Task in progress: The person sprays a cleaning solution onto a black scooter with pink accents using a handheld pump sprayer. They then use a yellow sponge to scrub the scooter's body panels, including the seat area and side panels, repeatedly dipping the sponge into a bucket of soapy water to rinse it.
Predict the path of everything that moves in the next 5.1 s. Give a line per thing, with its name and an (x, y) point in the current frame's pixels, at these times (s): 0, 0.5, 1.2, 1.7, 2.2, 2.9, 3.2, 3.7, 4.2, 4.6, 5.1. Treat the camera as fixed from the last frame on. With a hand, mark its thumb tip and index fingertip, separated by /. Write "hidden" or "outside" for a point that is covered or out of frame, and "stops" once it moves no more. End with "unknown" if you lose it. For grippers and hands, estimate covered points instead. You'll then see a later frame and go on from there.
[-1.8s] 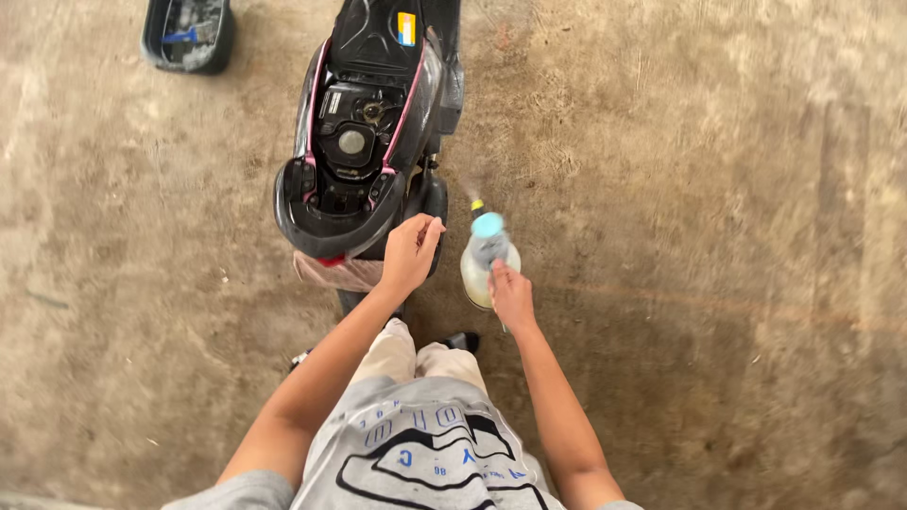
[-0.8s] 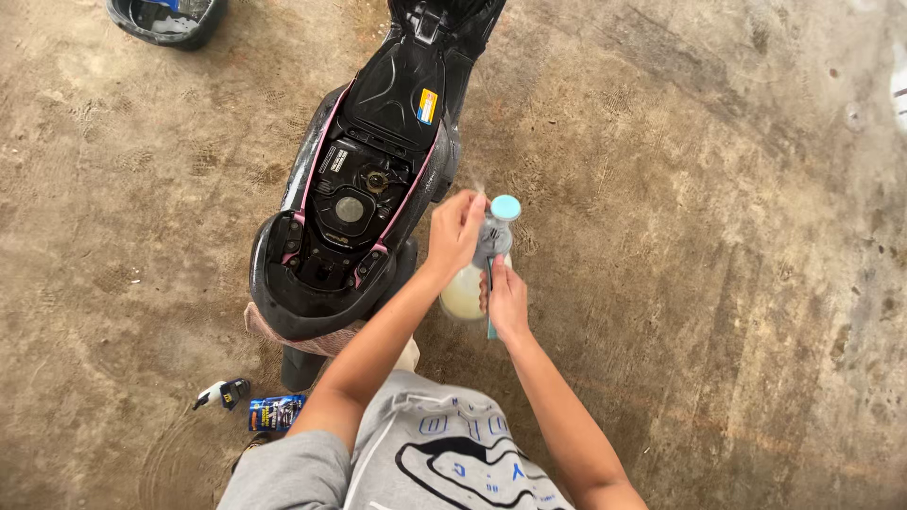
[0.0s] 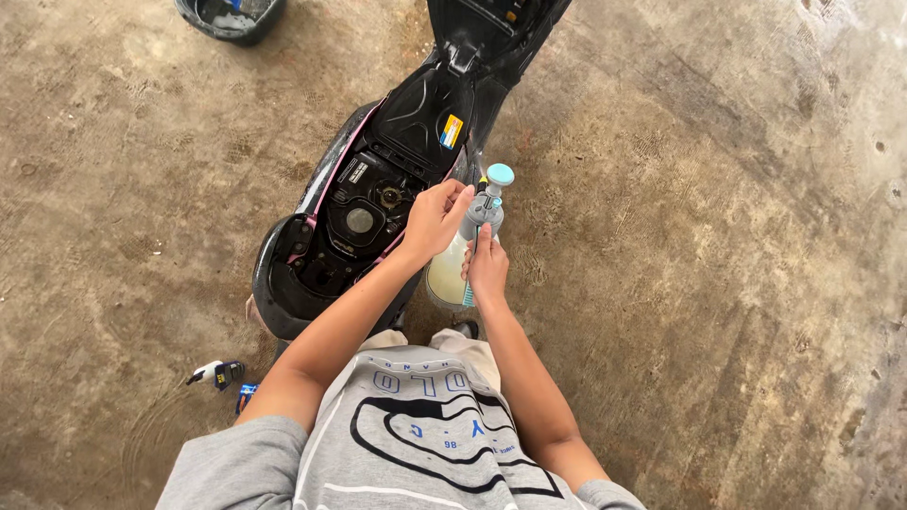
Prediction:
pump sprayer bottle with gray head and turquoise knob: (469, 237) (463, 223) (454, 217) (463, 219) (500, 159) (455, 230) (478, 207) (478, 225) (457, 266) (477, 304) (533, 305)
left hand: (470, 190)/(465, 200) (462, 185)/(456, 193) (451, 186)/(445, 193) (452, 185)/(449, 191) (466, 168)/(463, 175) (459, 183)/(454, 191) (457, 184)/(453, 192) (461, 196)/(458, 204) (494, 243)/(473, 223) (529, 270)/(513, 256) (554, 290)/(540, 280)
right hand: (488, 226)/(468, 249) (483, 207)/(463, 231) (472, 202)/(455, 227) (486, 221)/(458, 238) (512, 192)/(485, 198) (473, 216)/(453, 243) (488, 219)/(465, 233) (491, 228)/(470, 245) (450, 274)/(463, 286) (471, 303)/(475, 314) (522, 316)/(529, 317)

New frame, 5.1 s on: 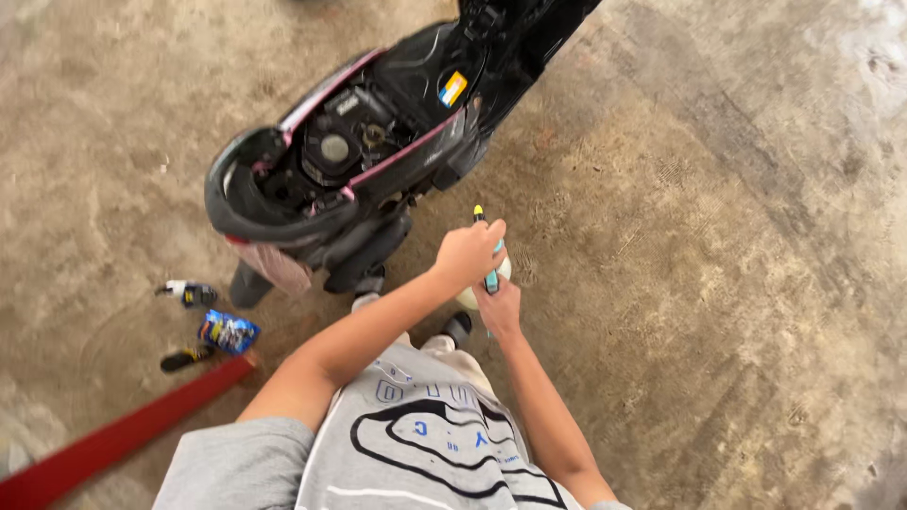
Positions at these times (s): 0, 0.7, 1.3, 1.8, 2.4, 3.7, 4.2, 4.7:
pump sprayer bottle with gray head and turquoise knob: (486, 268) (464, 279) (446, 259) (398, 267) (363, 272) (452, 344) (507, 345) (520, 342)
left hand: (506, 251)/(494, 237) (478, 245)/(446, 220) (447, 240)/(416, 214) (415, 223)/(394, 200) (372, 224)/(347, 209) (475, 305)/(457, 298) (514, 327)/(494, 308) (527, 320)/(510, 300)
right hand: (475, 280)/(484, 284) (459, 266)/(459, 284) (450, 241)/(450, 268) (417, 246)/(408, 274) (381, 245)/(383, 276) (462, 327)/(456, 347) (515, 333)/(504, 352) (533, 321)/(518, 339)

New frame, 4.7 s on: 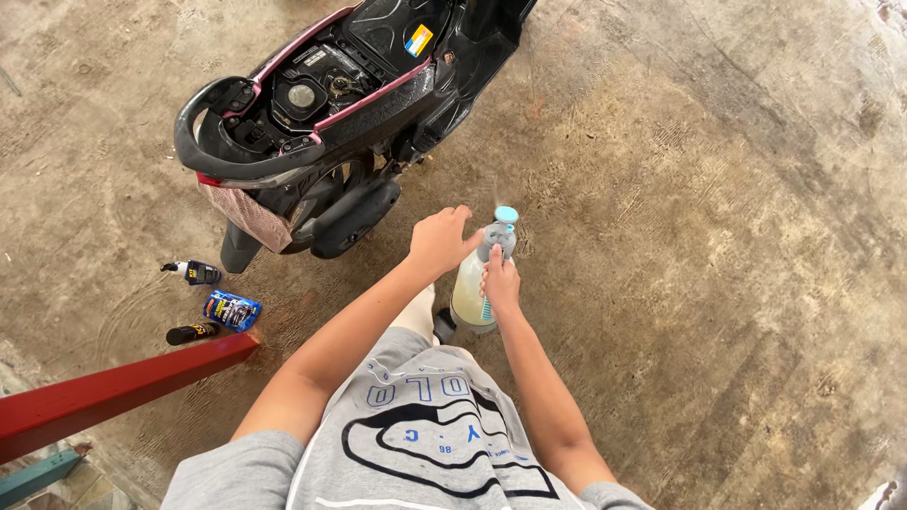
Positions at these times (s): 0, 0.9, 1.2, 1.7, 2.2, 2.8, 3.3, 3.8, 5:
pump sprayer bottle with gray head and turquoise knob: (486, 269) (514, 154) (512, 123) (520, 116) (531, 103) (546, 96) (553, 89) (597, 69) (642, 45)
left hand: (482, 234)/(466, 218) (536, 101)/(524, 100) (537, 11)/(524, 21) (553, 61)/(531, 55) (553, 63)/(529, 55) (572, 63)/(550, 49) (580, 62)/(554, 52) (641, 21)/(613, 17) outside
right hand: (498, 246)/(486, 268) (505, 169)/(516, 177) (509, 157)/(518, 166) (517, 118)/(521, 133) (551, 97)/(536, 124) (563, 88)/(540, 108) (560, 80)/(541, 104) (597, 76)/(581, 98) (634, 48)/(623, 76)

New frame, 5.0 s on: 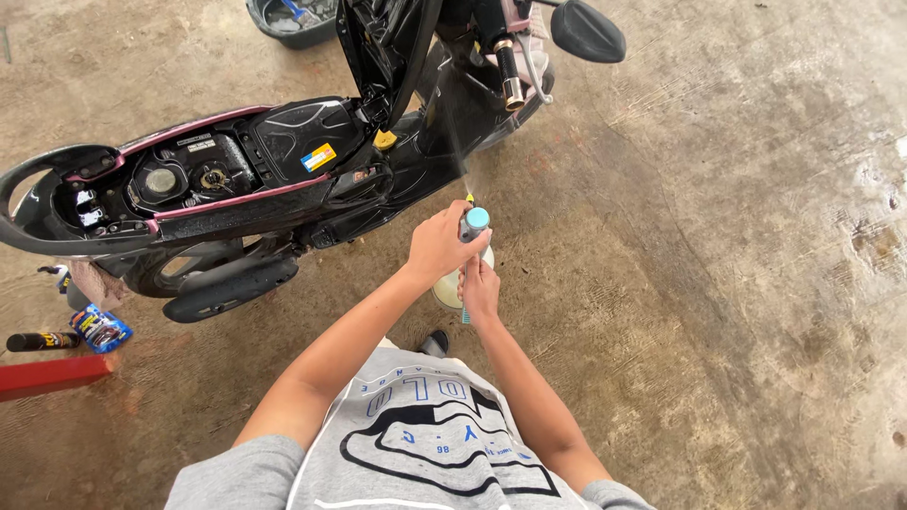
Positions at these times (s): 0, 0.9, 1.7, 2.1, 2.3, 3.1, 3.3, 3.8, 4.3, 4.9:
pump sprayer bottle with gray head and turquoise knob: (468, 258) (498, 249) (564, 202) (580, 175) (595, 174) (665, 142) (663, 141) (643, 141) (626, 166) (626, 168)
left hand: (489, 235)/(469, 209) (534, 190)/(521, 185) (588, 162)/(579, 160) (615, 115)/(599, 119) (625, 106)/(608, 112) (700, 85)/(687, 75) (690, 85)/(674, 84) (647, 114)/(636, 108) (631, 121)/(610, 122) (621, 140)/(599, 136)
right hand: (474, 252)/(463, 272) (476, 265)/(491, 275) (559, 209)/(559, 226) (581, 177)/(572, 202) (591, 172)/(586, 194) (654, 142)/(646, 166) (650, 142)/(646, 165) (635, 156)/(636, 157) (617, 154)/(620, 175) (613, 158)/(619, 179)

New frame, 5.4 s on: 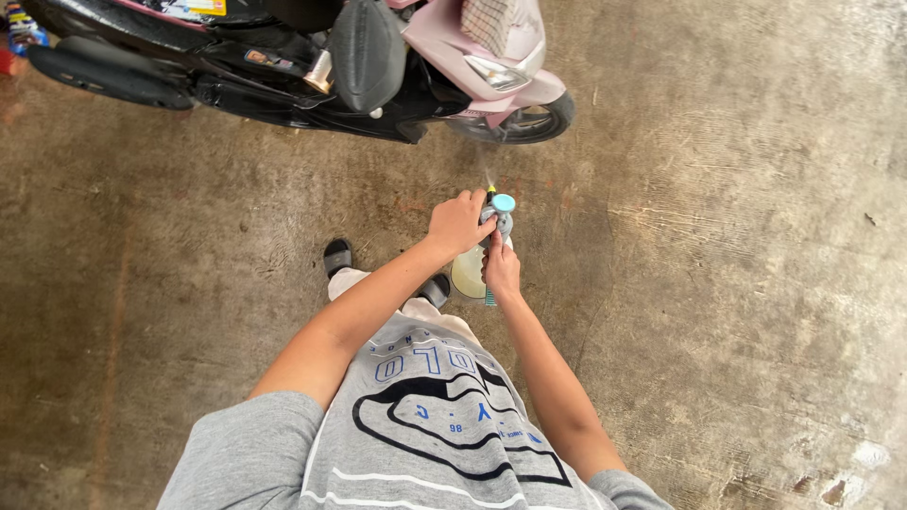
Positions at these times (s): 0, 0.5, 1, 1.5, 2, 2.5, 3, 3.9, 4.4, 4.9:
pump sprayer bottle with gray head and turquoise knob: (485, 249) (523, 246) (569, 218) (622, 137) (620, 132) (642, 113) (663, 125) (658, 162) (688, 152) (673, 166)
left hand: (495, 221)/(480, 199) (537, 222)/(526, 198) (606, 179)/(592, 171) (702, 26)/(683, 36) (659, 70)/(634, 79) (662, 64)/(621, 62) (708, 91)/(664, 88) (693, 125)/(646, 124) (709, 111)/(666, 108) (707, 107)/(670, 105)
right hand: (496, 231)/(484, 255) (538, 229)/(521, 251) (578, 207)/(566, 232) (594, 162)/(599, 167) (622, 131)/(621, 149) (628, 98)/(632, 123) (653, 111)/(650, 135) (651, 137)/(648, 162) (677, 127)/(671, 156) (662, 146)/(664, 172)

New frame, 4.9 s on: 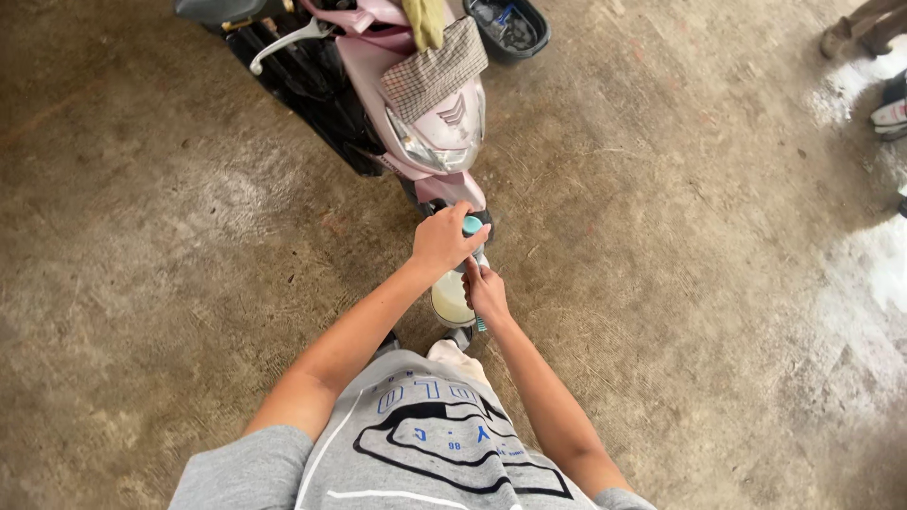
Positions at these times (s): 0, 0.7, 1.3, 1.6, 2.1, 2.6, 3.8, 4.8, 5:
pump sprayer bottle with gray head and turquoise knob: (461, 273) (490, 254) (556, 224) (574, 219) (579, 202) (594, 136) (627, 37) (628, 82) (628, 60)
left hand: (489, 230)/(470, 215) (515, 185)/(506, 186) (569, 188)/(541, 189) (589, 189)/(561, 188) (608, 156)/(589, 153) (613, 76)/(606, 74) (670, 12)/(627, 24) (644, 46)/(611, 48) (640, 5)/(630, 19)
right hand: (470, 258)/(467, 285) (483, 258)/(488, 266) (554, 210)/(551, 235) (570, 212)/(565, 235) (579, 194)/(576, 213) (580, 160)/(583, 163) (640, 32)/(629, 59) (619, 83)/(622, 104) (619, 84)/(621, 88)

